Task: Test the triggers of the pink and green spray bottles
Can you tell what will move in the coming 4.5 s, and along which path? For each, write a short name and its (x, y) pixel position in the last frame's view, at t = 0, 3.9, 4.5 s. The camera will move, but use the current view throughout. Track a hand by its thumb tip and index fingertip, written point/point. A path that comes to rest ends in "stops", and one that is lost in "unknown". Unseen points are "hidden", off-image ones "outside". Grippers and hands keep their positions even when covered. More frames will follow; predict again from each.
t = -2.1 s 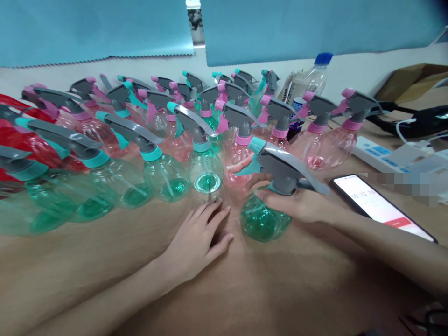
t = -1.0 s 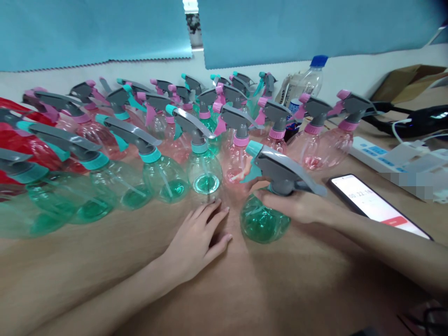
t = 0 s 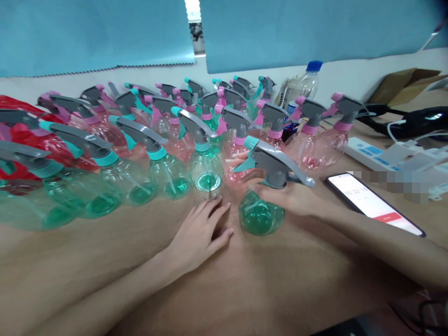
green spray bottle: (262, 202) (0, 224) (0, 224)
green spray bottle: (38, 203) outside (11, 314)
left hand: (230, 230)/(230, 206) outside (90, 314)/(53, 259)
right hand: (252, 189)/(231, 167) outside outside

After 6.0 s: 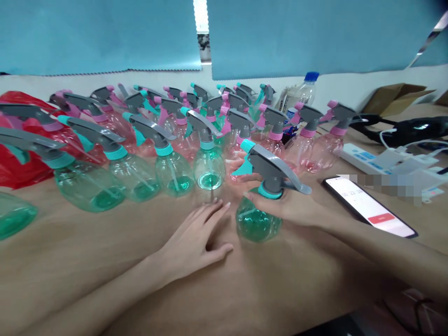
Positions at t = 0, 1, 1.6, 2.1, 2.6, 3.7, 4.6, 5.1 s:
green spray bottle: (260, 207) (248, 198) (250, 198) stops
right hand: (248, 194)/(237, 185) (243, 188)/(248, 187) (243, 185)/(236, 189) (240, 188)/(233, 186) (242, 189)/(231, 177) (242, 188)/(237, 187) stops

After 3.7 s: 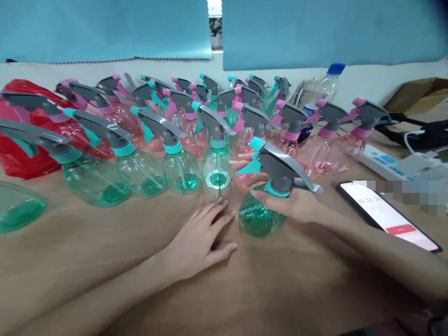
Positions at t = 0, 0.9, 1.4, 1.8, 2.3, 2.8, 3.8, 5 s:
right hand: (255, 192)/(251, 191) (256, 193)/(253, 191) (257, 194)/(252, 192) (259, 194)/(252, 194) (255, 194)/(243, 184) (255, 195)/(246, 183) (256, 194)/(252, 187) (263, 197)/(257, 196)

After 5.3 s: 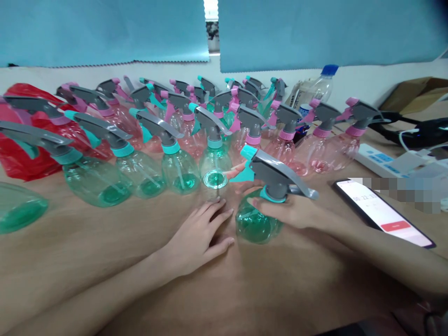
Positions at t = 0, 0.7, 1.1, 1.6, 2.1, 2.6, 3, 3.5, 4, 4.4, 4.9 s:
right hand: (255, 203)/(233, 182) (254, 200)/(234, 189) (254, 201)/(237, 191) (255, 200)/(238, 191) (254, 199)/(234, 184) (255, 201)/(249, 202) (258, 200)/(249, 193) (249, 199)/(237, 190) (251, 201)/(228, 165) (251, 200)/(230, 171) (253, 200)/(231, 171)

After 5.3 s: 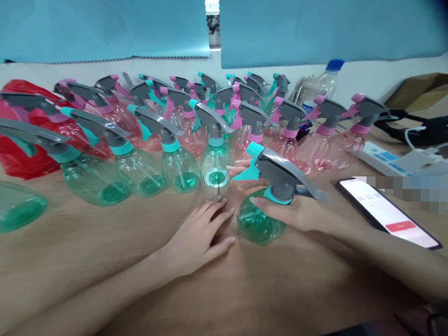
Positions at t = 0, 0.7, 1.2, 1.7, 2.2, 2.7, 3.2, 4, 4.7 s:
green spray bottle: (263, 210) (264, 210) (264, 209) (263, 209) (242, 216) (140, 249) (97, 230) (43, 206) (46, 199)
green spray bottle: (94, 178) (94, 178) (94, 178) (94, 178) (94, 178) (94, 178) (94, 178) (99, 189) (97, 193)
left hand: (233, 240)/(234, 212) (232, 240)/(233, 212) (232, 239)/(233, 211) (232, 239)/(234, 212) (237, 255)/(228, 206) (153, 281)/(122, 233) unknown
right hand: (255, 199)/(235, 185) (258, 200)/(247, 188) (258, 203)/(238, 174) (255, 200)/(239, 176) (218, 211)/(216, 202) (37, 277)/(80, 255) outside (32, 179)/(59, 138) (36, 173)/(64, 165)

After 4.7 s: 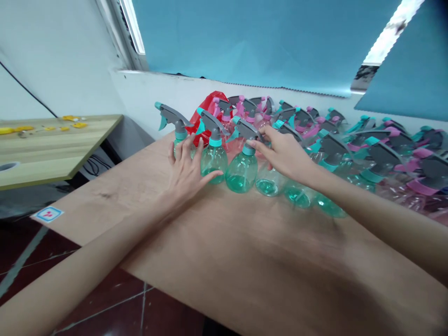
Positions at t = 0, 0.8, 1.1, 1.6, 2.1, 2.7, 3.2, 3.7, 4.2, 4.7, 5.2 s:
green spray bottle: (242, 168) (269, 205) (314, 219) (412, 259) (416, 257) (420, 254) (416, 251) (413, 248) (413, 247) (407, 245) (405, 245)
left hand: (224, 172)/(209, 141) (285, 241)/(272, 189) (339, 268)/(313, 203) outside/(415, 233) (361, 269)/(352, 231) (358, 268)/(347, 236) (358, 269)/(347, 236) (356, 267)/(351, 236) (358, 266)/(352, 236) (357, 266)/(349, 236) (356, 265)/(348, 236)
right hand: (250, 143)/(254, 143) (295, 194)/(290, 190) (332, 226)/(325, 188) outside/(441, 212) unknown

